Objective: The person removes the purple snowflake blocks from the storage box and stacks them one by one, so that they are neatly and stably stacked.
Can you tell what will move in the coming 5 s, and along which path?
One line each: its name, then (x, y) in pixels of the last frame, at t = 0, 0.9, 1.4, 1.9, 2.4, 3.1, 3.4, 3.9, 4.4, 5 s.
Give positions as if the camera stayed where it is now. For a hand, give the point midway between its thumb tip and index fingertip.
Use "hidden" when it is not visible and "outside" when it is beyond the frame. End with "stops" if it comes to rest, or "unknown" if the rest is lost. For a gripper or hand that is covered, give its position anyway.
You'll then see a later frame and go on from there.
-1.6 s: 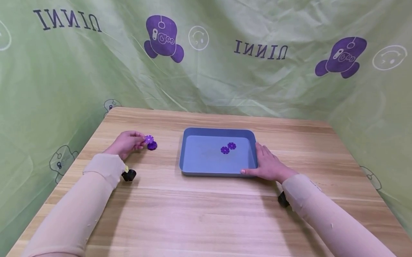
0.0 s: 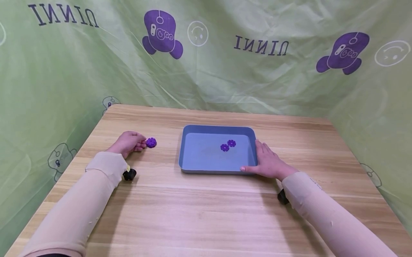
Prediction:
left hand: (145, 140) (154, 142) (154, 143) (154, 144) (155, 144) (154, 127) (164, 125) (192, 125) (218, 133) (225, 148)

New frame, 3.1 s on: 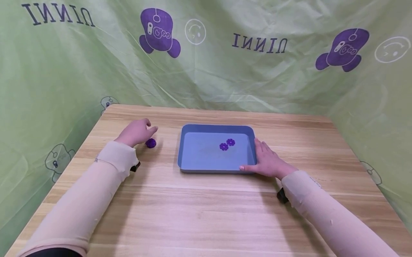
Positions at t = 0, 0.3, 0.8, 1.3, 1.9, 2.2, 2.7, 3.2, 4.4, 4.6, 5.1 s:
purple snowflake block: (223, 146) (223, 146) (223, 146) (223, 146) (223, 146) (225, 146) (221, 146) (213, 138) (171, 125) (162, 125) (148, 131)
left hand: (152, 127) (163, 125) (190, 125) (216, 133) (224, 147) (224, 148) (221, 144) (209, 137) (167, 124) (157, 124) (144, 131)

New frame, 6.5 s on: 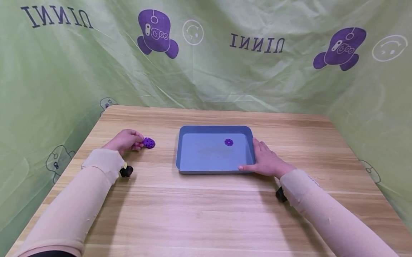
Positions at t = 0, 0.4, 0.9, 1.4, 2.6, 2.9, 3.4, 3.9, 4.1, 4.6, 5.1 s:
left hand: (143, 140) (143, 142) (144, 142) (144, 142) (153, 143) (151, 146) (151, 147) (152, 145) (152, 145) (156, 133) (166, 121)

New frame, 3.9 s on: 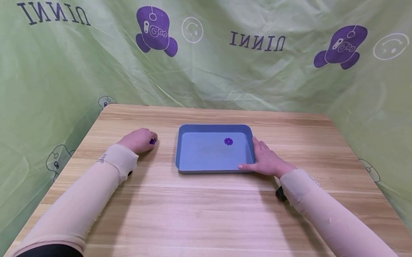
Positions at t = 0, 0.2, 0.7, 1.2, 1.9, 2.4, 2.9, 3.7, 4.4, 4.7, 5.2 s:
purple snowflake block: (229, 141) (229, 141) (229, 141) (229, 141) (229, 141) (229, 141) (229, 141) (230, 142) (227, 140) (218, 135) (204, 129)
left hand: (151, 144) (151, 144) (155, 132) (166, 120) (202, 119) (219, 124) (227, 134) (230, 141) (225, 139) (217, 134) (202, 128)

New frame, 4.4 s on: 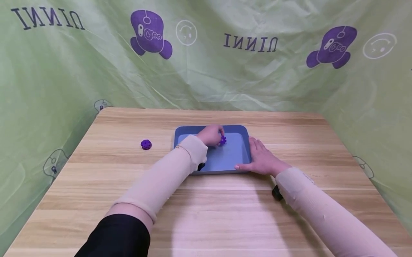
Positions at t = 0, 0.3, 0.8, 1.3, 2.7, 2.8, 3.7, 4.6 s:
purple snowflake block: (223, 141) (214, 135) (200, 130) (186, 125) (144, 134) (144, 137) (143, 142) (145, 142)
left hand: (221, 139) (213, 135) (198, 129) (182, 125) (140, 134) (139, 136) (139, 142) (138, 142)

